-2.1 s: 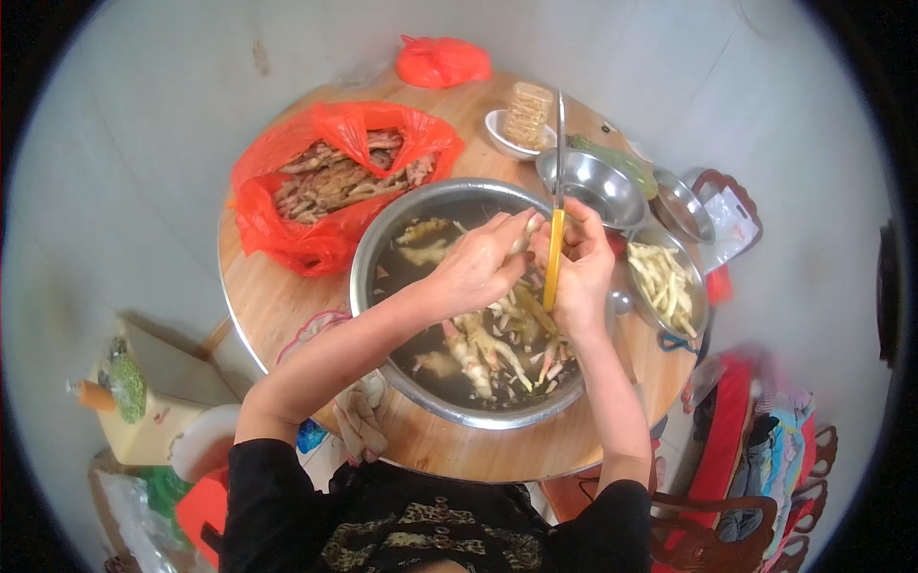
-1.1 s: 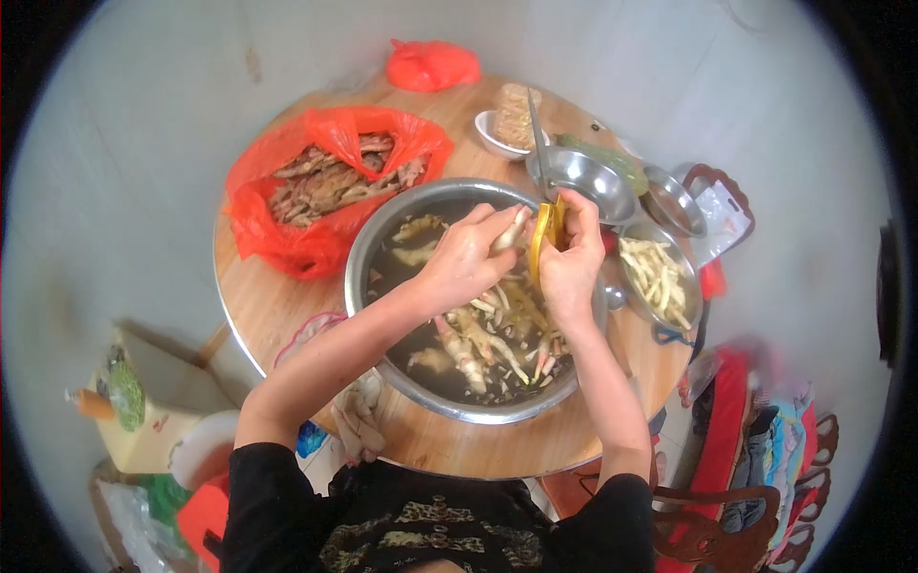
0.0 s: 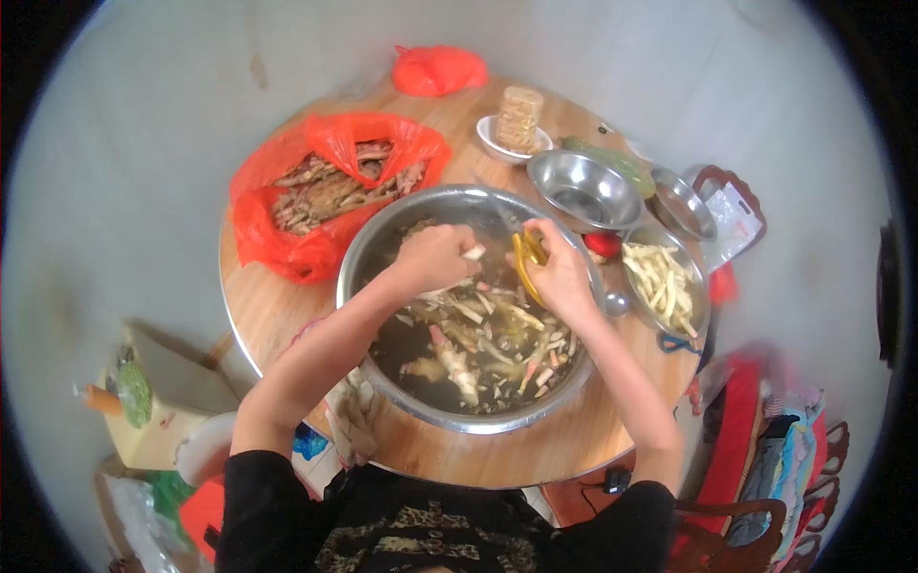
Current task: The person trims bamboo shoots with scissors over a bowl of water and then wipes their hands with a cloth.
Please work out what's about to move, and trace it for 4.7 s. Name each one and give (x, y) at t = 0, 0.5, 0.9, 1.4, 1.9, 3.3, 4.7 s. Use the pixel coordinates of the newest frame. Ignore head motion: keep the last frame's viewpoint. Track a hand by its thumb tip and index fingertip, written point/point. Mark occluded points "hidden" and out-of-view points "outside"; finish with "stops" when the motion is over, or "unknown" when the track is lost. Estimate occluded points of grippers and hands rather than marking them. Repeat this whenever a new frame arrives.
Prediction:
yellow-handled scissors: (519, 241) (515, 210) (497, 220) (504, 249) (491, 265) (479, 278) (474, 288)
pale branched shoot: (468, 261) (457, 254) (461, 236) (462, 242) (407, 191) (436, 186) (415, 199)
left hand: (472, 271)/(466, 257) (469, 215)/(463, 225) (464, 195)/(465, 200) (466, 235)/(458, 230) (395, 152)/(400, 149) (433, 163)/(433, 158) (390, 156)/(397, 157)
right hand: (508, 262)/(524, 237) (499, 236)/(519, 204) (477, 248)/(496, 217) (498, 260)/(513, 239) (478, 282)/(484, 262) (471, 295)/(470, 274) (462, 315)/(476, 277)

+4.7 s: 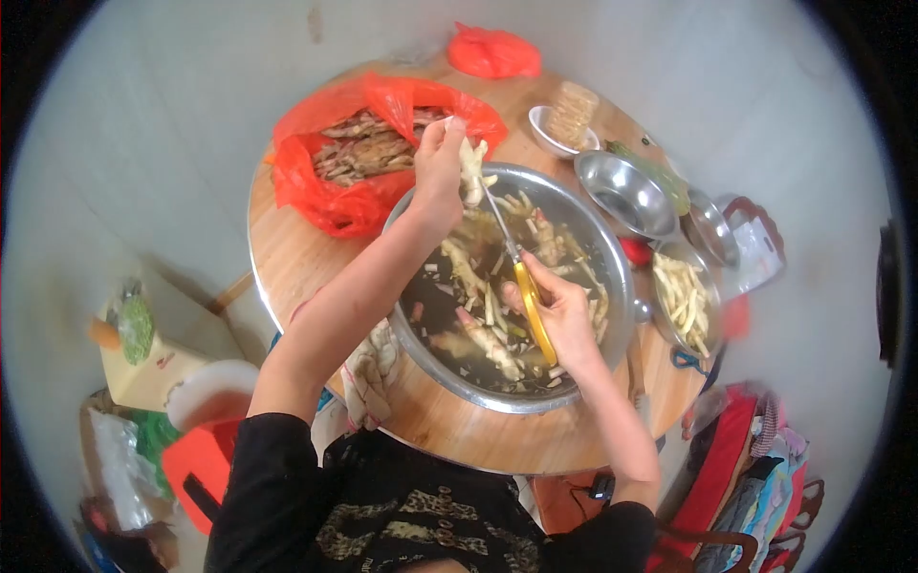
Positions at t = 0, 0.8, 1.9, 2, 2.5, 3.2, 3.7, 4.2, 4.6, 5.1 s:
yellow-handled scissors: (519, 265) (536, 263) (638, 214) (609, 185) (561, 204) (610, 210) (645, 216) (453, 242) (366, 252) (315, 315)
pale branched shoot: (472, 169) (476, 180) (474, 184) (486, 191) (539, 217) hidden hidden hidden hidden hidden
white cloth with pink trim: (369, 368) (369, 368) (369, 368) (369, 368) (369, 368) (369, 368) (362, 350) (320, 336) (292, 299) (304, 341)
left hand: (455, 121)/(461, 124) (496, 151)/(521, 168) (485, 147)/(501, 163) (502, 150)/(516, 166) (520, 177)/(520, 190) (428, 199)/(441, 199) (344, 299)/(327, 296) (298, 242)/(319, 235) (253, 199)/(294, 175) (235, 164)/(261, 145)
right hand: (506, 289)/(521, 256) (515, 292)/(529, 248) (643, 240)/(649, 189) (596, 209)/(613, 177) (547, 224)/(563, 195) (695, 268)/(715, 256) (616, 226)/(639, 206) (411, 268)/(429, 224) (327, 273)/(362, 230) (315, 333)/(327, 291)

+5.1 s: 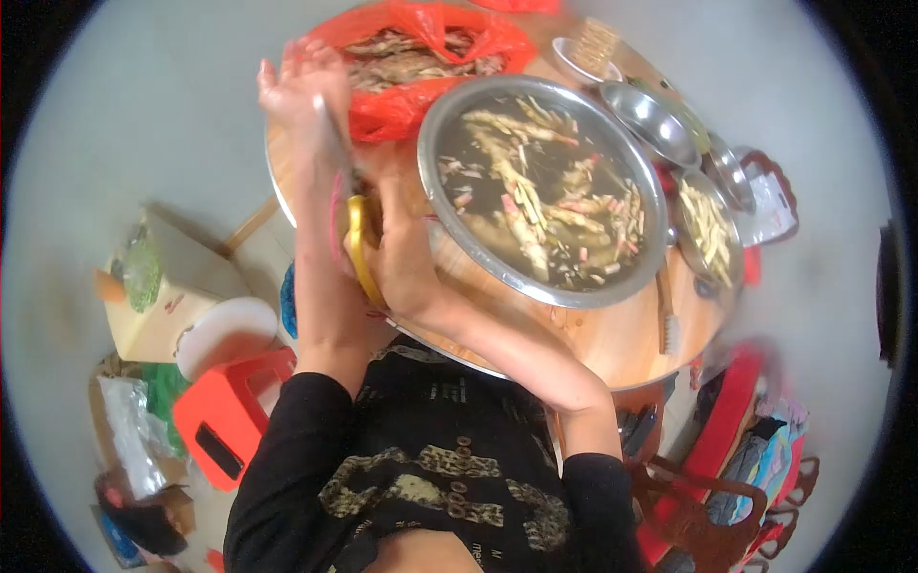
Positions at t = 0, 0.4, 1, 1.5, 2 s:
yellow-handled scissors: (354, 201) (298, 166) (321, 92) (496, 46) (596, 75)
white cloth with pink trim: (344, 222) (369, 293) (339, 235) (335, 185) (399, 263)
left hand: (263, 65)/(293, 45) (334, 187)/(361, 174) (324, 205)/(359, 179) (359, 208)/(361, 175) (409, 310)/(420, 286)
right hand: (353, 220)/(369, 174) (310, 186)/(310, 129) (299, 107)/(326, 75) (432, 33)/(467, 21) (550, 72)/(581, 62)

